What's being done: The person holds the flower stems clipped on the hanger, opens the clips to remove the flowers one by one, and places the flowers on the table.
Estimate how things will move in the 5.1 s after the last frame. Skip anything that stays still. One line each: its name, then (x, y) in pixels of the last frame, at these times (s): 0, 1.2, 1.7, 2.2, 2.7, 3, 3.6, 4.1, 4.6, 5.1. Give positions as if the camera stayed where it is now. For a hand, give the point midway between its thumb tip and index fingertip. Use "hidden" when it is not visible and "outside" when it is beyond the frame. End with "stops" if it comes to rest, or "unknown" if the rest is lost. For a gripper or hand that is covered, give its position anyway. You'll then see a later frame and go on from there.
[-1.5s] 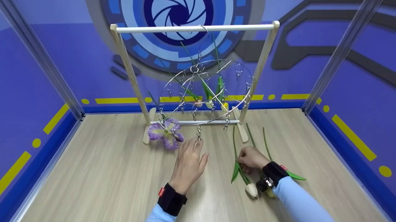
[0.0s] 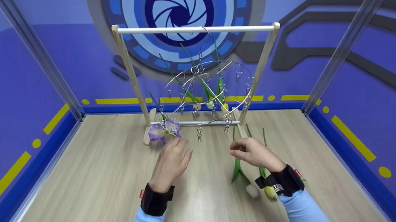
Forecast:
purple iris flower: (166, 131) (166, 131) (172, 132) (174, 133) (182, 140) (187, 145) (195, 148) (198, 158) (201, 165) (203, 167)
left hand: (192, 147) (169, 139) (165, 132) (166, 132) (169, 131) (175, 132) (190, 140) (201, 144) (207, 146) (208, 146)
right hand: (232, 154) (232, 147) (227, 149) (222, 151) (222, 151) (221, 152) (219, 153) (211, 152) stops

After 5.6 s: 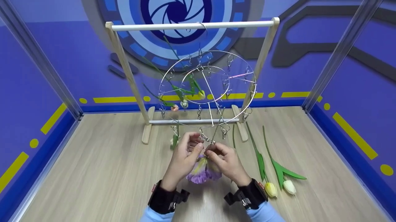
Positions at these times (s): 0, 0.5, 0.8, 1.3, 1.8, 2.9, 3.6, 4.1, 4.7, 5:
purple iris flower: (202, 166) (203, 167) (204, 167) (204, 168) (207, 168) (210, 167) stops

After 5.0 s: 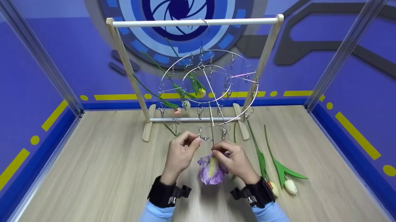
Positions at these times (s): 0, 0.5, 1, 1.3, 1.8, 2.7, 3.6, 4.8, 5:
purple iris flower: (212, 166) (211, 166) (212, 166) (214, 164) (218, 162) (232, 155) (234, 159) (226, 165) (224, 166)
left hand: (203, 142) (203, 141) (202, 139) (201, 138) (198, 141) (191, 140) (189, 141) (196, 144) (196, 144)
right hand: (215, 153) (215, 154) (216, 154) (218, 153) (223, 150) (240, 143) (242, 144) (229, 154) (227, 156)

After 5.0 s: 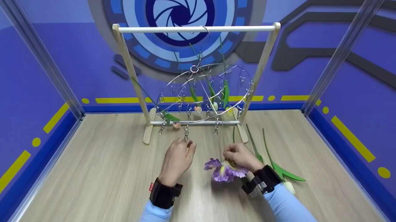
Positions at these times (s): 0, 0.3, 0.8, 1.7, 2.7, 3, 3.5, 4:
left hand: (196, 146) (196, 146) (196, 148) (196, 148) (194, 147) (193, 146) (182, 141) (172, 137)
right hand: (227, 158) (224, 161) (222, 165) (222, 167) (226, 165) (228, 163) (225, 157) (220, 145)

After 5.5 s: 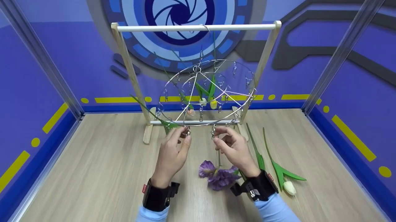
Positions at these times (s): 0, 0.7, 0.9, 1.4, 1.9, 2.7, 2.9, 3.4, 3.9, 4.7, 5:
pale pink tulip: (166, 124) (166, 124) (166, 124) (166, 124) (178, 136) (185, 138) (186, 139) (191, 143) (194, 146) (198, 153) (199, 154)
left hand: (192, 135) (207, 141) (202, 141) (182, 139) (177, 132) (184, 134) (186, 135) (190, 137) (195, 139) stops
right hand: (217, 137) (232, 130) (237, 128) (243, 125) (246, 122) (226, 138) (218, 142) (207, 147) (204, 149) stops

